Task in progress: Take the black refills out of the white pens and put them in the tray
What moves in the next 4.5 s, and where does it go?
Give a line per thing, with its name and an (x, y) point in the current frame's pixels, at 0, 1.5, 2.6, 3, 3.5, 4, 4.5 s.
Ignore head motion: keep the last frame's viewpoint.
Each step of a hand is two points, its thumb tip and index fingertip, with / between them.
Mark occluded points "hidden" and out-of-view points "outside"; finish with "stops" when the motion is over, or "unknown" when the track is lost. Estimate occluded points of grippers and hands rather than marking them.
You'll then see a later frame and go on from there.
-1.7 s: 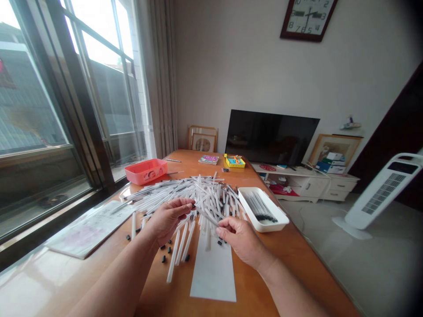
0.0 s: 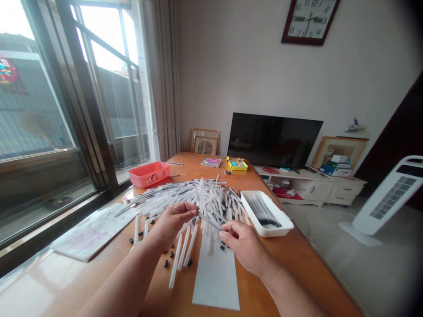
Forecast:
translucent white pen: (212, 223) (215, 218) (214, 214) (214, 213) (214, 214) stops
left hand: (199, 213)/(198, 210) (200, 208)/(200, 206) (197, 206)/(199, 202) (197, 206)/(198, 201) (198, 206)/(199, 204) (196, 204)/(195, 204) (199, 207)/(199, 206)
right hand: (221, 234)/(220, 237) (227, 223)/(223, 232) (231, 219)/(227, 230) (229, 220)/(228, 230) (232, 218)/(228, 232) (239, 213)/(227, 225) (236, 216)/(230, 229)

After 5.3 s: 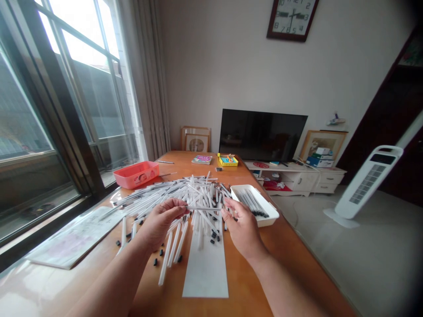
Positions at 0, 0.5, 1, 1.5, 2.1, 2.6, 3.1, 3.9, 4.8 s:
translucent white pen: (206, 209) (220, 211) (220, 211) (220, 211) (227, 210) (225, 210) (223, 211) (221, 212) (216, 205)
translucent pen cap: hidden hidden hidden hidden (184, 210) (198, 213) (204, 216) (205, 217) (199, 207)
left hand: (186, 208)/(186, 208) (170, 198)/(170, 196) unknown
right hand: (223, 212)/(222, 202) (221, 218)/(219, 217) (221, 218)/(221, 218) (220, 218)/(220, 217) (220, 213)/(222, 212) (222, 210)/(221, 209) (219, 211)/(218, 210) (221, 210)/(219, 211) (239, 200)/(238, 201)

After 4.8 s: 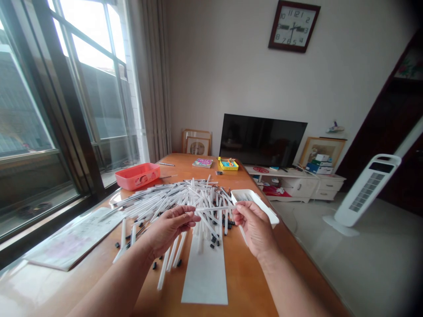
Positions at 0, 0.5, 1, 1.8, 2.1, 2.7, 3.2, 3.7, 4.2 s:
translucent white pen: (217, 209) (257, 200) (250, 205) hidden hidden hidden hidden hidden hidden
left hand: (194, 214)/(195, 211) (174, 201)/(174, 202) (166, 199)/(165, 199) (147, 211)/(146, 207) (146, 217)/(146, 215) (162, 205)/(161, 206) (190, 221)/(189, 224) (161, 222)/(162, 223) unknown
right hand: (240, 205)/(239, 205) (266, 206)/(265, 205) (262, 210)/(260, 207) (247, 207)/(246, 203) (244, 209)/(243, 204) (237, 211)/(234, 208) (216, 227)/(210, 220) (222, 225)/(219, 227) (222, 223)/(219, 225)

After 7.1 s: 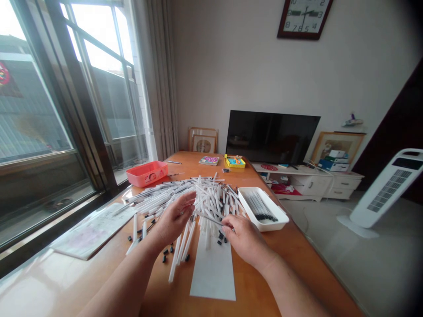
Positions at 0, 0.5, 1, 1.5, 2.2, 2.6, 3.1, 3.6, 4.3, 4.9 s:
translucent white pen: (215, 222) (224, 208) (222, 210) (216, 214) (214, 215) stops
small black end plug: hidden (219, 242) (214, 224) (197, 205) (197, 207) (197, 207) (196, 208) (196, 208) (196, 208) hidden
left hand: (194, 208)/(197, 197) (214, 240)/(221, 240) (213, 227)/(214, 226) (196, 207)/(195, 205) (197, 208)/(196, 206) (197, 209)/(196, 206) (197, 209)/(196, 207) (197, 210)/(196, 208) (198, 210)/(196, 207) (195, 202)/(194, 214)
right hand: (227, 228)/(224, 229) (232, 215)/(228, 213) (231, 217)/(228, 215) (230, 222)/(226, 221) (230, 224)/(226, 224) (230, 224)/(226, 225) unknown

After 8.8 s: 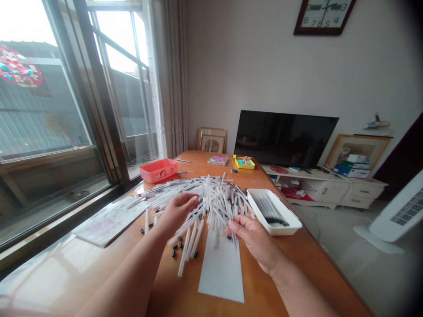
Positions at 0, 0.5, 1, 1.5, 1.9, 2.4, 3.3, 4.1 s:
translucent white pen: (233, 231) (237, 224) (239, 220) (245, 211) (242, 212) (240, 214) (239, 213) (239, 200)
translucent pen cap: hidden hidden hidden (217, 212) (220, 216) (222, 217) (223, 216) (225, 199)
left hand: (198, 199)/(199, 199) (163, 207)/(164, 203) (174, 199)/(175, 199) (218, 215)/(218, 214) (220, 220)/(222, 218) (221, 220)/(224, 218) (222, 220)/(225, 220) (213, 208)/(213, 200)
right hand: (231, 221)/(228, 229) (235, 216)/(232, 224) (237, 214)/(235, 222) (248, 208)/(246, 209) (245, 209)/(242, 211) (243, 210)/(239, 211) (242, 210)/(237, 211) (267, 200)/(265, 200)

